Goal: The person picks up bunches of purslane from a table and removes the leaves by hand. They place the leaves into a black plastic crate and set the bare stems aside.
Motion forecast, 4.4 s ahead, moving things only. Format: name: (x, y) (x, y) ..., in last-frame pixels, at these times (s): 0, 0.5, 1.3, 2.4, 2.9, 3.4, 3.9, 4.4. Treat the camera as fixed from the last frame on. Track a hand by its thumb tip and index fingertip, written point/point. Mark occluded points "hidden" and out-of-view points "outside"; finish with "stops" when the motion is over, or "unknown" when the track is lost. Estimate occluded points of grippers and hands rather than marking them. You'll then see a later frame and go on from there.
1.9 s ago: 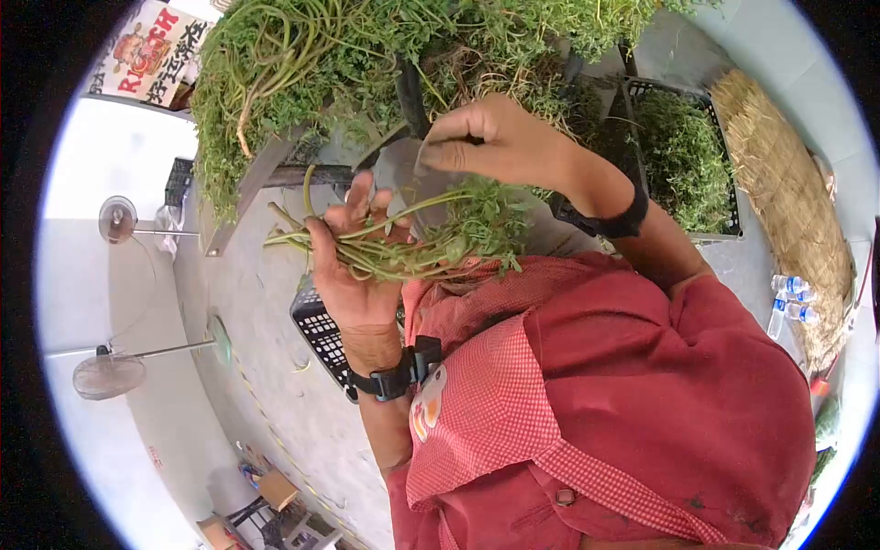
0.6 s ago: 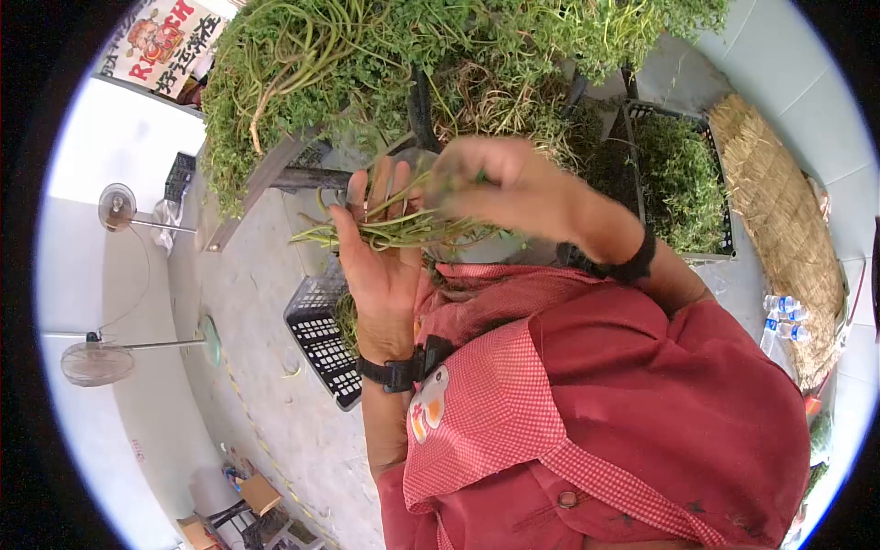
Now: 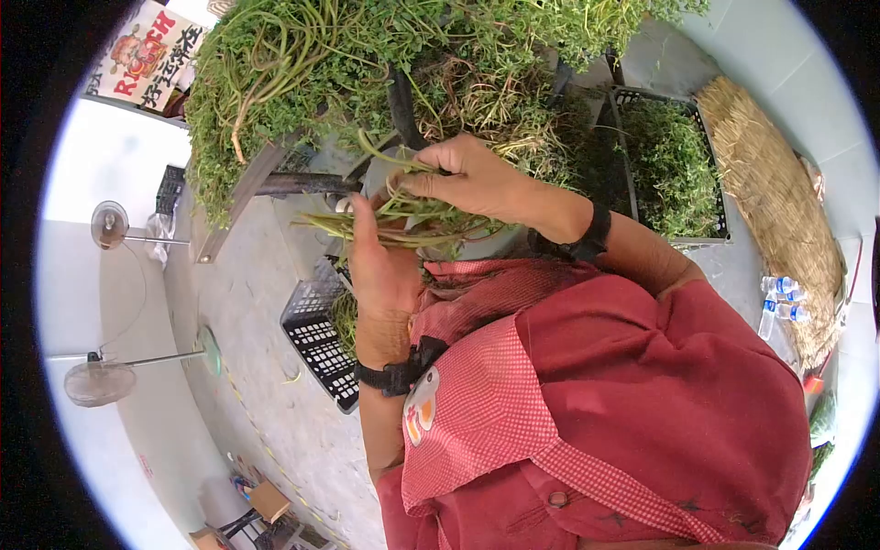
bunch of purslane stems: (410, 224) (431, 231) (440, 227) (412, 234) (415, 234) (417, 232) (426, 225) (472, 237)
left hand: (353, 195)/(398, 177) (368, 205)/(401, 205) (356, 196)/(403, 194) (336, 202)/(374, 213) (326, 210)/(349, 217) (335, 201)/(364, 213) (358, 192)/(392, 210) (400, 182)/(417, 224)
right hand: (403, 188)/(404, 186) (628, 65)/(635, 61) (455, 141)/(458, 131) (422, 266)/(430, 260) (492, 206)/(507, 236) (472, 178)/(463, 166) (469, 166)/(476, 155) (634, 119)/(637, 116)

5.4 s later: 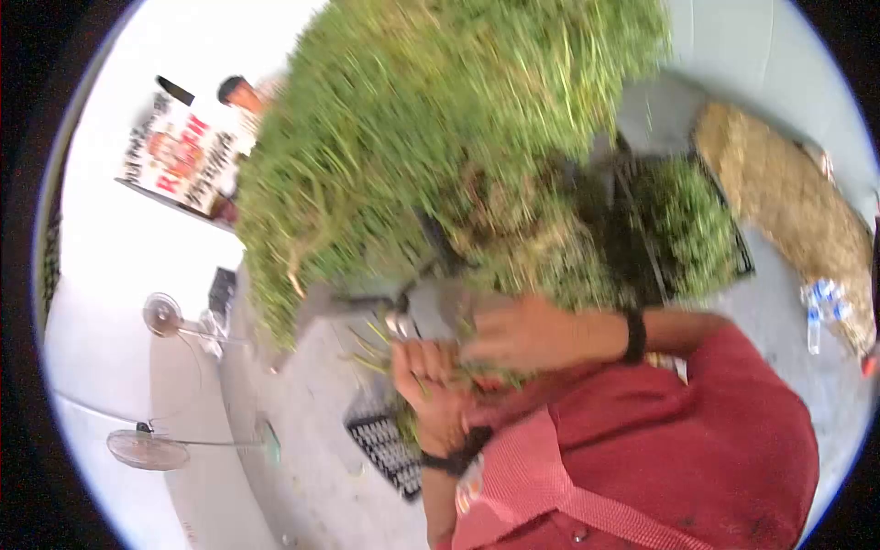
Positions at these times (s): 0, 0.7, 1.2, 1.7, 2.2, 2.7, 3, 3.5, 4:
bunch of purslane stems: (447, 368) (468, 363) (446, 368) (448, 368) (443, 369) (460, 355) (469, 347) (500, 361) (466, 359)
left hand: (387, 341)/(412, 372) (401, 338)/(435, 364) (366, 352)/(396, 381) (377, 345)/(400, 379) (399, 342)/(421, 376) (448, 332)/(453, 345) (466, 343)/(451, 333) (513, 365)/(505, 347) (476, 342)/(483, 361)
right hand: (487, 359)/(476, 345) (493, 315)/(498, 307) (551, 188)/(545, 182) (494, 311)/(478, 298) (514, 342)/(513, 329) (520, 231)/(522, 246) (474, 350)/(472, 334) (510, 274)/(496, 272) (483, 332)/(474, 318)

